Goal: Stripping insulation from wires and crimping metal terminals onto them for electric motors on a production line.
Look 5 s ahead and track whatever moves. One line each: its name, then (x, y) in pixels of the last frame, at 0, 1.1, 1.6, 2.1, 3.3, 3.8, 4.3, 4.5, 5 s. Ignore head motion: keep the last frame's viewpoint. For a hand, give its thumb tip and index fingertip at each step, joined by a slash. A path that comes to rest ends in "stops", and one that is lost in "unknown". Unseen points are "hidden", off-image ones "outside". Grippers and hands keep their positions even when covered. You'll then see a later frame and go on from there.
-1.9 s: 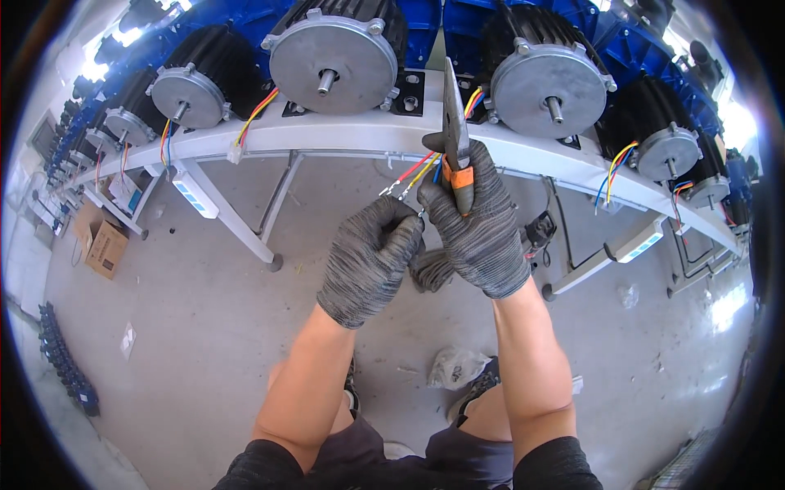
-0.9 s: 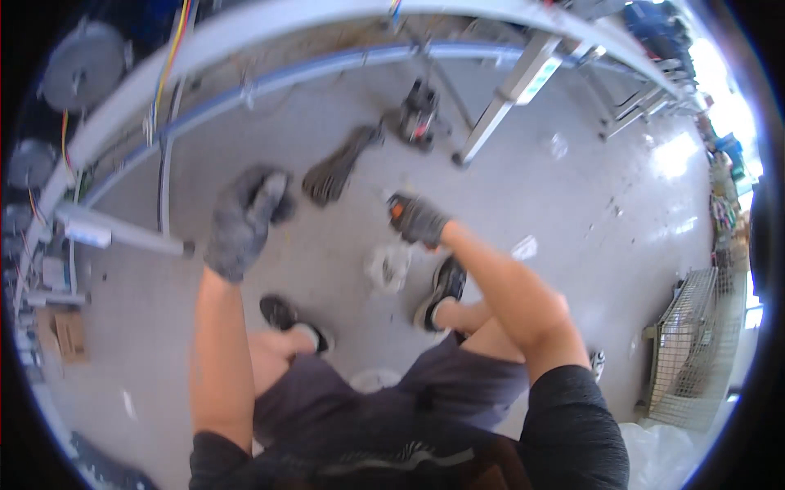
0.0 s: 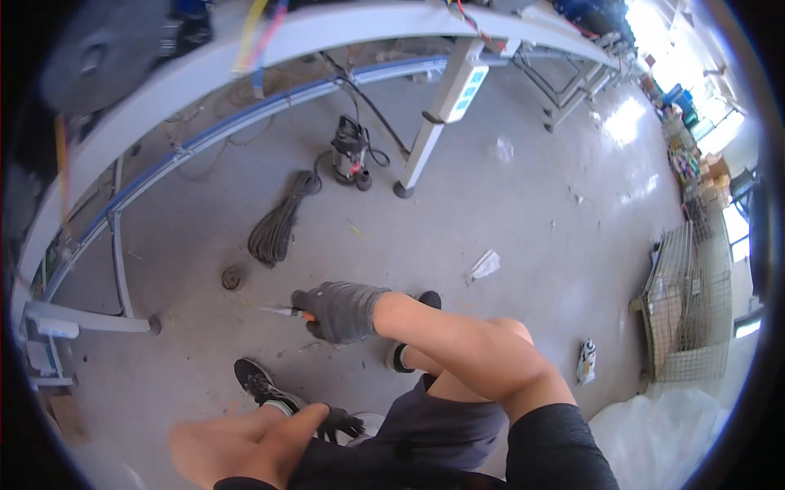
orange-handled needle-nose pliers: (302, 315) (393, 269) (397, 298) (390, 296) stops
small metal terminal: hidden hidden hidden hidden hidden (307, 236) (289, 222) (244, 191) (226, 136)
stool with round white base: (363, 428) (411, 402) stops
left hand: (354, 428)/(362, 425) (395, 342)/(389, 340) (290, 272)/(283, 262) (271, 292)/(265, 269) (270, 292)/(267, 274) (287, 261)/(283, 232) (293, 255)/(274, 222) (232, 212)/(228, 185) (219, 149)/(221, 143)
right hand: (318, 322)/(315, 309) (403, 273)/(400, 261) (401, 307)/(401, 296) (348, 332)/(346, 332) (351, 327)/(349, 320) (313, 251)/(303, 255) (299, 224)/(289, 245) (277, 188)/(274, 207) (267, 78)/(269, 100)

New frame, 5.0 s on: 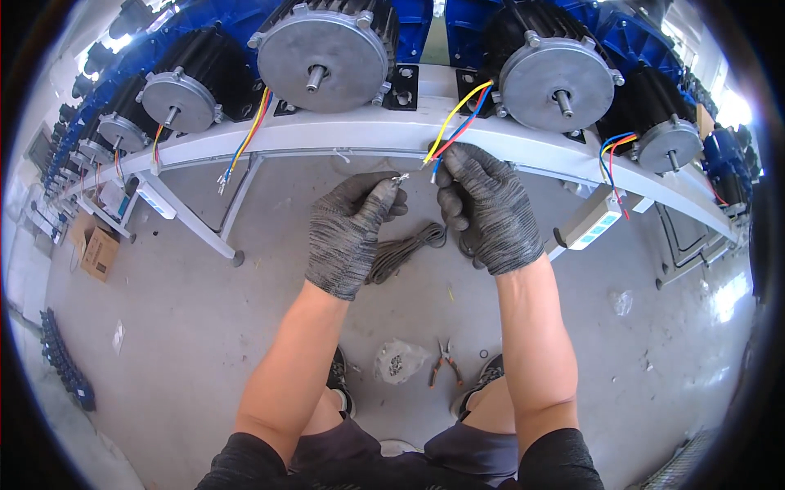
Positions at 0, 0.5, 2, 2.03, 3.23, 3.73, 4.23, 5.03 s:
orange-handled needle-nose pliers: (444, 360) (444, 360) (444, 360) (444, 360) (444, 360) (444, 360) (444, 360) (470, 254)
small metal terminal: (401, 178) (406, 178) (424, 169) (423, 169) (426, 165) hidden hidden (433, 167)
yellow, red and blue motor wires: (456, 122) (456, 127) (463, 126) (462, 126) (461, 125) (452, 145) (457, 140) (464, 131)
left hand: (392, 185)/(394, 179) (398, 188)/(404, 184) (420, 177)/(423, 174) (420, 177)/(423, 173) (420, 172)/(424, 171) (425, 164)/(426, 172) (409, 179)/(406, 175) (424, 174)/(431, 177)
right hand: (450, 155)/(444, 171) (439, 161)/(436, 152) (438, 166)/(437, 153) (438, 167)/(438, 154) (444, 165)/(442, 152) (482, 218)/(469, 212) (460, 374)/(460, 370) (496, 312)/(448, 260)

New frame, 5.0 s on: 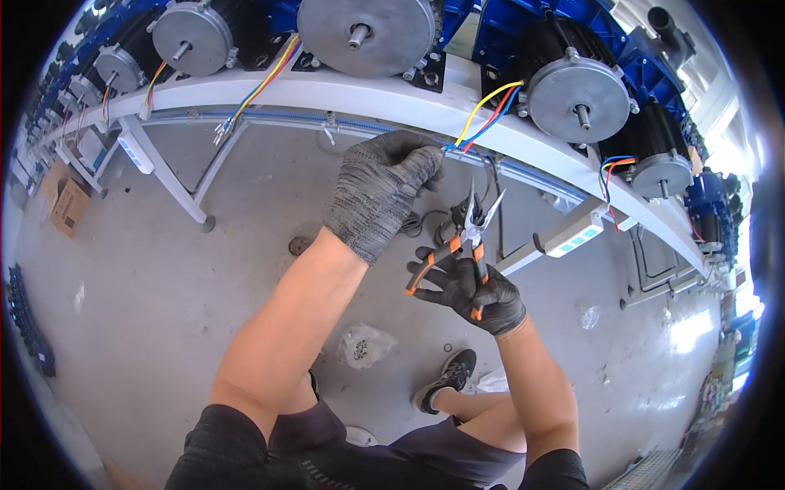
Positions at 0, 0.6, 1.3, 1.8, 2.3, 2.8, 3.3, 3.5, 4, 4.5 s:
orange-handled needle-nose pliers: (466, 240) (474, 214) (475, 204) (475, 202) (471, 199) (475, 202) stops
left hand: (435, 153)/(440, 158) (438, 150)/(442, 155) (440, 149)/(445, 156) (440, 150)/(444, 153) (438, 152)/(440, 151) (440, 149)/(438, 147) (437, 148)/(436, 145) (437, 147)/(436, 144) (436, 148)/(435, 144) (436, 148)/(432, 138)
right hand: (483, 302)/(438, 245) (476, 258)/(467, 217) (473, 241)/(466, 209) (475, 238)/(466, 209) (474, 239)/(465, 216) (477, 247)/(466, 223) (471, 252)/(460, 222) (471, 254)/(458, 228) (474, 260)/(459, 239) (482, 261)/(469, 246)

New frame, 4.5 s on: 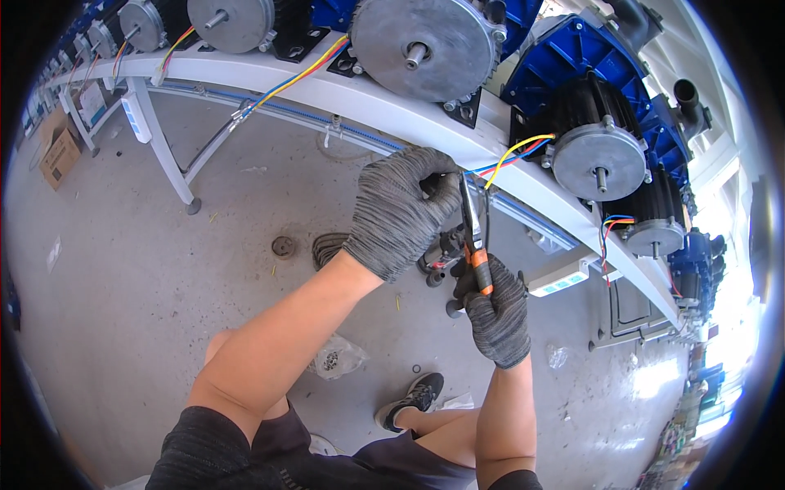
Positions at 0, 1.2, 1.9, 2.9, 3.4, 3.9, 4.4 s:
left hand: (455, 182)/(453, 171) (451, 183)/(451, 180) (442, 182)/(438, 183) (446, 183)/(448, 192) stops
right hand: (475, 296)/(465, 279) (465, 293)/(456, 253) (473, 287)/(466, 256) (467, 288)/(461, 246) (468, 287)/(463, 242) (470, 287)/(467, 241) (465, 291)/(459, 249)

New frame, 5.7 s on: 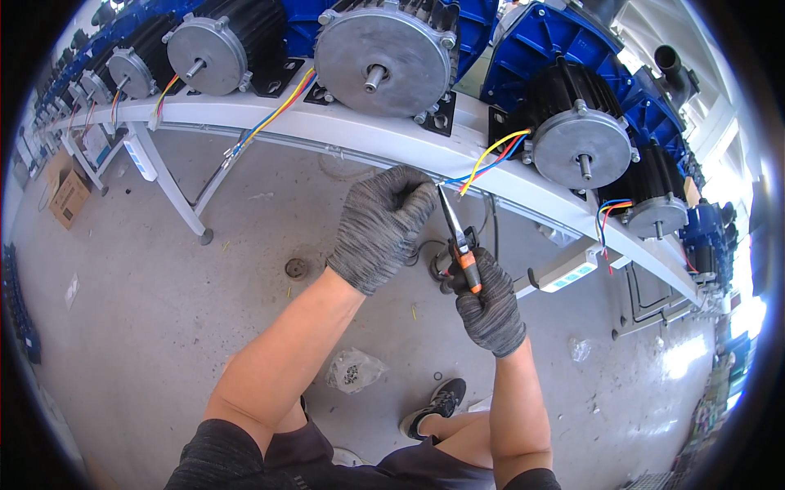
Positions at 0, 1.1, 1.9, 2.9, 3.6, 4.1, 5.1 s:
orange-handled needle-nose pliers: (461, 244) (464, 246) (461, 247) (457, 219) (451, 271) (456, 254) (460, 233)
right hand: (467, 294)/(457, 265) (468, 299)/(459, 280) (467, 298)/(462, 288) (458, 277)/(439, 254) (450, 292)/(449, 289) (454, 288)/(438, 265) (446, 280)/(446, 249)

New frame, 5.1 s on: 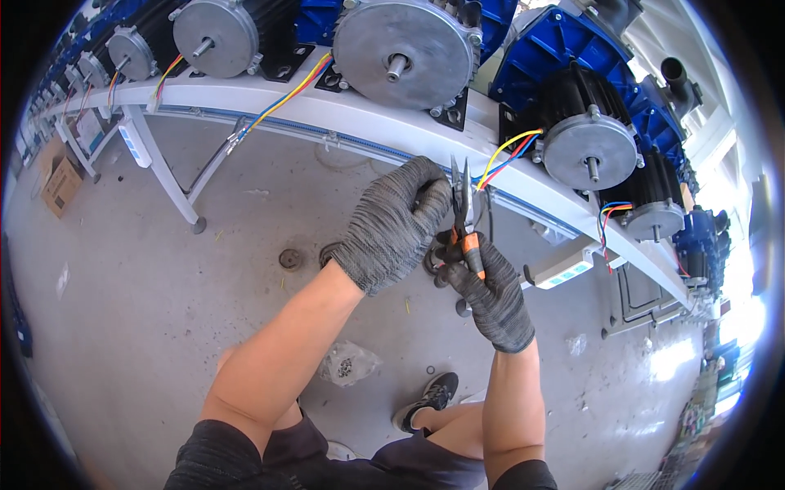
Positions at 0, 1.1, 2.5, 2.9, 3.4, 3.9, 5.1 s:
orange-handled needle-nose pliers: (465, 228) (470, 217) (475, 237) (500, 251) (524, 202) (528, 201) (418, 373)
small metal terminal: hidden hidden (453, 193) (456, 194) (459, 210) (461, 208) hidden
left hand: (444, 184)/(441, 186) (455, 199)/(455, 198) (446, 197)/(447, 203) (447, 198)/(448, 205) (455, 219)/(454, 220) (452, 220)/(456, 221) (395, 193)/(398, 193)
right hand: (450, 274)/(449, 244) (464, 262)/(459, 251) (479, 278)/(469, 255) (478, 281)/(478, 258) (475, 202)/(482, 202) (480, 196)/(488, 196) (402, 379)/(412, 374)

